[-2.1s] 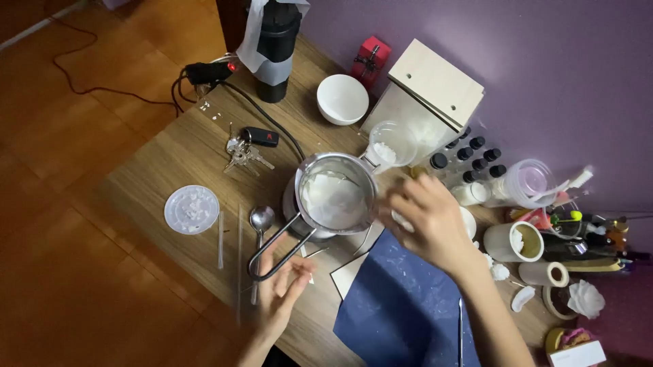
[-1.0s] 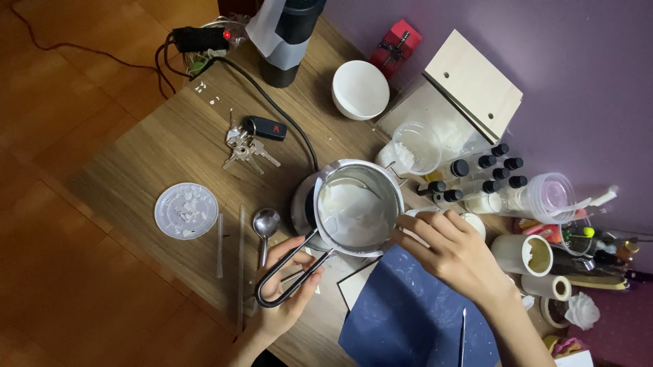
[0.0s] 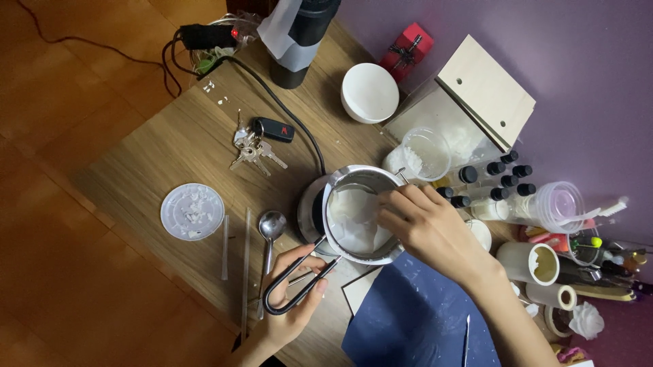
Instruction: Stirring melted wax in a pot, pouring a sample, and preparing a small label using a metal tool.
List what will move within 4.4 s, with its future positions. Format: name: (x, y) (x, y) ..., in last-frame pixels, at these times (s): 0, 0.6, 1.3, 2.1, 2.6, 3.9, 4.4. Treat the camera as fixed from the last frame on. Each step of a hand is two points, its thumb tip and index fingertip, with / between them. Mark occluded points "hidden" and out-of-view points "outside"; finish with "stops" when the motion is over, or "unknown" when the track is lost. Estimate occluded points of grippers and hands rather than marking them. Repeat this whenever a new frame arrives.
steel melting pot with black handle: (364, 215) (364, 216) (364, 215) (364, 217) (365, 222) (445, 314) (470, 349)
thin metal spatula tool: (466, 341) (466, 341) (466, 341) (466, 341) (466, 341) (466, 341) outside
left hand: (323, 281)/(312, 248) (321, 280)/(310, 246) (319, 278)/(308, 244) (319, 303)/(312, 247) (324, 290)/(361, 278) outside outside
right hand: (389, 216)/(385, 217) (381, 231)/(387, 238) (387, 213)/(379, 216) (403, 209)/(403, 206) (479, 286)/(488, 288) outside outside

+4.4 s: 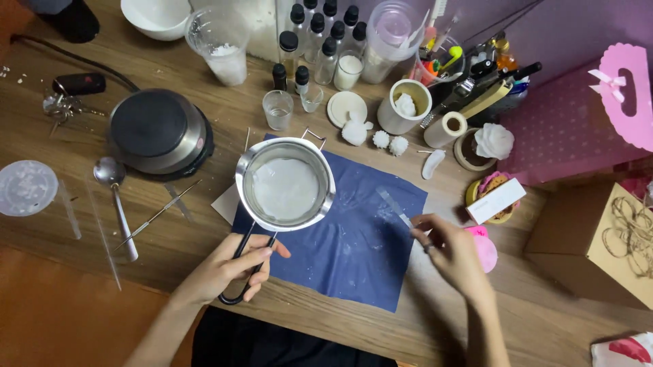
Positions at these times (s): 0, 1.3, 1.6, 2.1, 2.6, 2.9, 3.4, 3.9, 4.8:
steel melting pot with black handle: (285, 186) (296, 190) (300, 192) (305, 191) (300, 190) (301, 191) (302, 191) (300, 184) (300, 185)
thin metal spatula tool: (410, 224) (356, 199) (360, 200) (354, 198) (349, 199) (347, 199) stops
left hand: (273, 249)/(291, 261) (283, 253)/(291, 266) (287, 254)/(293, 266) (294, 254)/(301, 265) (289, 250)/(297, 262) (290, 250)/(298, 262) (291, 249)/(299, 261) (287, 243)/(296, 254) (285, 242)/(296, 252)
right hand: (412, 236)/(412, 227) (355, 193)/(348, 196) (357, 194)/(352, 199) (350, 193)/(344, 200) (347, 193)/(343, 197) stops

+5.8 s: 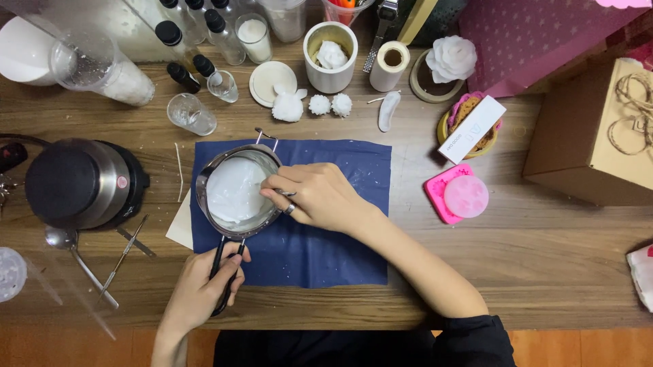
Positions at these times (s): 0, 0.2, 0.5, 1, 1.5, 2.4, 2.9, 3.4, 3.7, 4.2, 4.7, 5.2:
steel melting pot with black handle: (240, 191) (241, 191) (242, 191) (243, 191) (245, 190) (248, 185) (252, 178) (254, 178) (257, 177) (258, 184) (257, 184) (239, 190)
thin metal spatula tool: (280, 191) (279, 191) (279, 190) (278, 191) (279, 189) (284, 186) (288, 181) (292, 178) (295, 176) (293, 181) stops
left hand: (238, 255)/(249, 266) (238, 254)/(249, 266) (239, 255)/(249, 267) (239, 256)/(248, 268) (238, 254)/(249, 268) (241, 249)/(251, 264) (245, 241)/(254, 256) (246, 241)/(256, 258) (248, 240)/(259, 256) (250, 246)/(257, 262) (249, 248)/(256, 264) (235, 255)/(246, 270)
right hand: (265, 193)/(272, 193) (265, 192)/(270, 192) (266, 192)/(272, 191) (266, 194)/(272, 192) (267, 192)/(273, 191) (272, 185)/(285, 185) (277, 181)/(286, 181) (280, 179)/(292, 180) (284, 177)/(293, 177) (283, 182)/(293, 182) (282, 187)/(291, 185) (286, 184)/(284, 184)

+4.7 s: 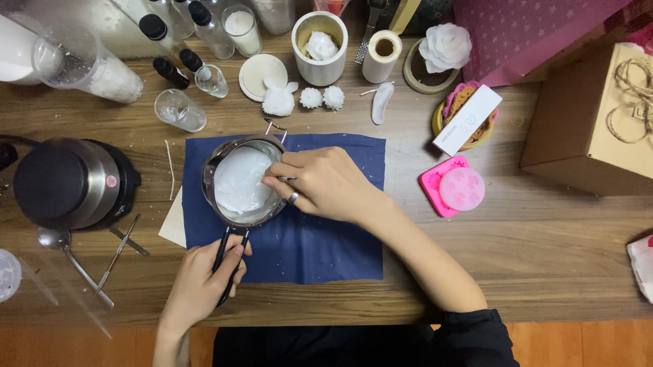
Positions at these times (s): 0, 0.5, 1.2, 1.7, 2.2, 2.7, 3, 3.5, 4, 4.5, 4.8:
steel melting pot with black handle: (246, 180) (225, 187) (119, 212) outside outside outside (17, 175) stops
thin metal spatula tool: (281, 178) (284, 177) (388, 136) (385, 150) (385, 166) (397, 164) (398, 163) (357, 174) (373, 162) (379, 202) (356, 243)
left hand: (240, 245)/(248, 261) (226, 252)/(238, 267) (126, 294)/(159, 284) outside/(36, 267) outside/(47, 237) outside/(67, 231) (51, 294)/(65, 293) (195, 231)/(175, 219) (205, 226)/(173, 204) (260, 277)/(265, 263) (261, 286)/(261, 267)
right hand: (270, 183)/(280, 181) (272, 180)/(271, 180) (403, 122)/(384, 130) (393, 147)/(390, 151) (394, 166)/(391, 163) (404, 166)/(401, 164) (406, 159)/(394, 160) (362, 199)/(352, 183) (364, 187)/(369, 185) (379, 217)/(373, 236) (333, 287)/(342, 250)

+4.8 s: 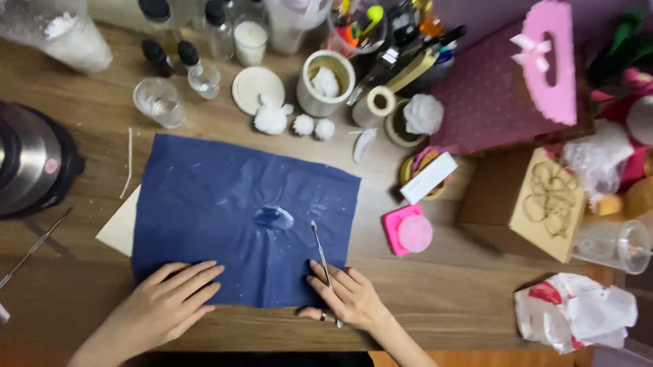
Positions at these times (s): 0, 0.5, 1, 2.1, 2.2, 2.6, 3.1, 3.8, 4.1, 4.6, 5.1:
thin metal spatula tool: (325, 272) (295, 277) (295, 278) (342, 241) (347, 236) (352, 227) (361, 194) (358, 177) (358, 173) (322, 204) (347, 204)
blue sheet: (246, 224) (247, 220) (247, 218) (248, 203) (249, 198) (253, 192) (261, 192) (258, 186) stops
left hand: (214, 306)/(217, 286) (214, 283)/(212, 287) (210, 285)/(214, 284) (172, 252)/(178, 253) (173, 244)/(179, 243) (177, 225)/(182, 225) (200, 170)/(202, 171) (214, 158)/(210, 157) (263, 231)/(275, 192) (267, 253)/(273, 193) (186, 251)/(123, 218)
right hand: (295, 314)/(312, 278) (283, 309)/(294, 283) (302, 292)/(298, 286) (339, 259)/(329, 253) (341, 256)/(332, 249) (340, 259)/(337, 243) (346, 215)/(341, 205) (334, 191)/(335, 187) (334, 188)/(336, 181) (304, 230)/(302, 210) (335, 235)/(335, 213)

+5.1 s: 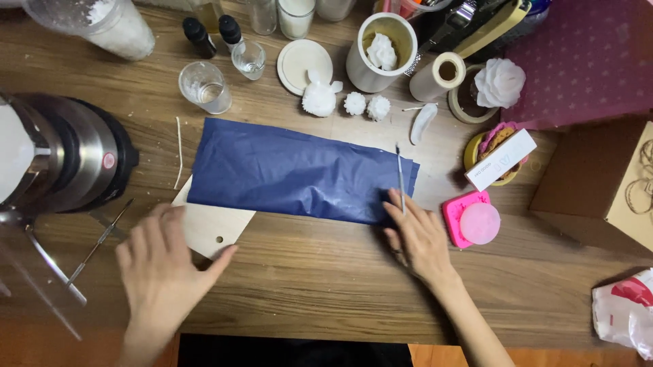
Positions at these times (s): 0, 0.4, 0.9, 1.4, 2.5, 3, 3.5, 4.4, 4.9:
thin metal spatula tool: (402, 196) (430, 197) (422, 186) (426, 177) stops
small pale wooden board with two holes: (212, 221) (200, 235) (138, 318) (329, 260) (328, 202) (329, 199) (330, 196) (330, 195) (333, 191)
left hand: (236, 245)/(176, 214) (221, 266)/(162, 210) (153, 361)/(82, 333) (291, 267)/(281, 207) (293, 225)/(291, 188) (293, 226)/(292, 188) (292, 225)/(295, 186) (299, 231)/(321, 166) (264, 214)/(233, 181)
right hand: (387, 228)/(387, 204) (437, 215)/(421, 193) (437, 217)/(417, 189) (347, 270)/(331, 197) (344, 234)/(337, 173) (340, 243)/(338, 175) (341, 242)/(339, 175) (342, 240)/(346, 173) (366, 245)/(396, 212)

